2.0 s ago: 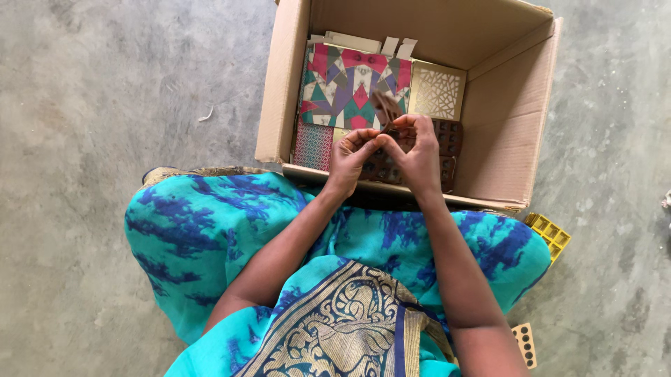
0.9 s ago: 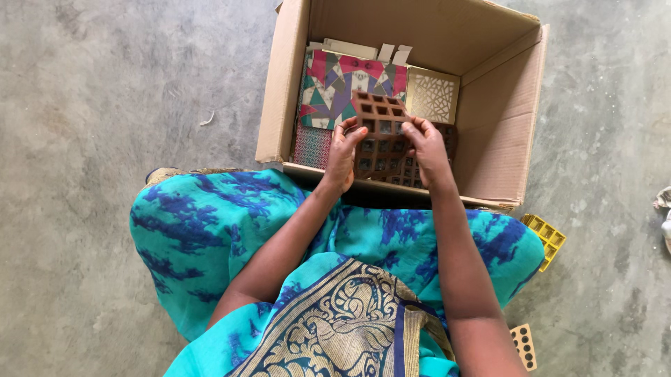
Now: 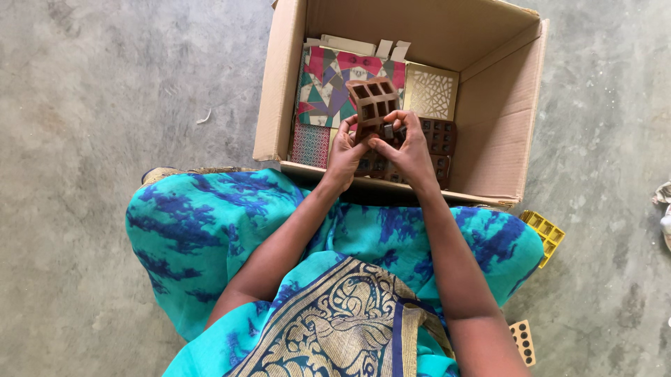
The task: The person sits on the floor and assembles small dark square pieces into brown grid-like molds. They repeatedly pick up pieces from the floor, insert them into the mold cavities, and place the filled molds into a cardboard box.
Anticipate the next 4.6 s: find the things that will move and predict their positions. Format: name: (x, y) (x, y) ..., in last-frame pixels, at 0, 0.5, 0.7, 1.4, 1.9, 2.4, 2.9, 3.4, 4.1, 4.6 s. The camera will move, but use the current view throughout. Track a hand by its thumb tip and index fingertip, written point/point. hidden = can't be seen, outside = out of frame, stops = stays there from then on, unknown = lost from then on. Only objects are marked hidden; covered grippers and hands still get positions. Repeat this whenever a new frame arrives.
brown silicone grid mold: (374, 115) (376, 129) (373, 135) (365, 128) (363, 123) (373, 127) (369, 130) (370, 129) (382, 124) (376, 122)
handful of small dark square pieces: (389, 130) (422, 130) (415, 127) (403, 135) (401, 130) (417, 127) (427, 118) hidden hidden hidden
left hand: (374, 135)/(364, 116) (367, 129)/(369, 118) (377, 134)/(369, 118) (371, 136)/(366, 122) (374, 139)/(372, 127) (377, 141)/(376, 126) (359, 124)/(366, 118) (356, 119)/(369, 115) (360, 124)/(362, 116) (373, 131)/(374, 120)
right hand: (373, 141)/(389, 121) (421, 113)/(423, 112) (399, 126)/(402, 115) (380, 135)/(393, 116) (385, 127)/(389, 118) (428, 109)/(416, 117) (437, 110)/(436, 107) (396, 128)/(399, 122) (421, 112)/(425, 111) (394, 121)/(395, 119)

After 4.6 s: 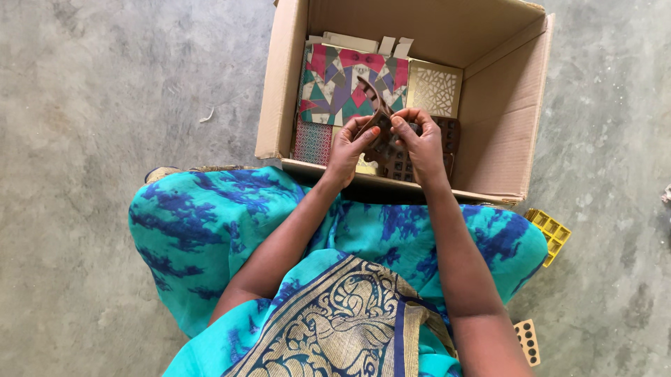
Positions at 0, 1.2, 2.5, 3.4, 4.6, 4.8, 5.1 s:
brown silicone grid mold: (377, 120) (378, 124) (378, 126) (368, 126) (367, 116) (371, 112) (360, 119)
handful of small dark square pieces: hidden (399, 129) (418, 133) (397, 134) (402, 144) (403, 143) (416, 132)
left hand: (374, 130)/(376, 119) (371, 127)/(374, 126) (369, 128)/(361, 118) (371, 135)/(356, 111) (351, 120)/(355, 110) (361, 126)/(363, 113) (369, 131)/(365, 114)
right hand: (395, 119)/(396, 117) (379, 134)/(394, 117) (415, 113)/(415, 115) (377, 136)/(387, 120) (401, 121)/(394, 120) (398, 122)/(393, 118) (397, 121)/(397, 122)

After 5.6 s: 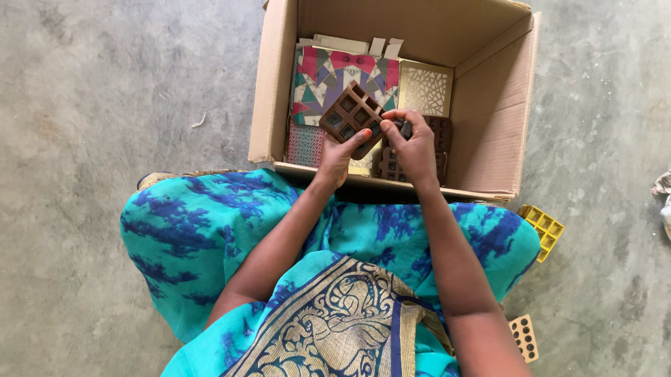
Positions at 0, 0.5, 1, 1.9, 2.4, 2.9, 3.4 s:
handful of small dark square pieces: (404, 130) (395, 131) (400, 129) (390, 130) stops
right hand: (384, 122)/(386, 116) (376, 129)/(382, 120) (381, 129)/(382, 123) (369, 135)/(382, 122) (376, 129)/(378, 122) (386, 124)/(379, 119) (380, 123)/(379, 117)

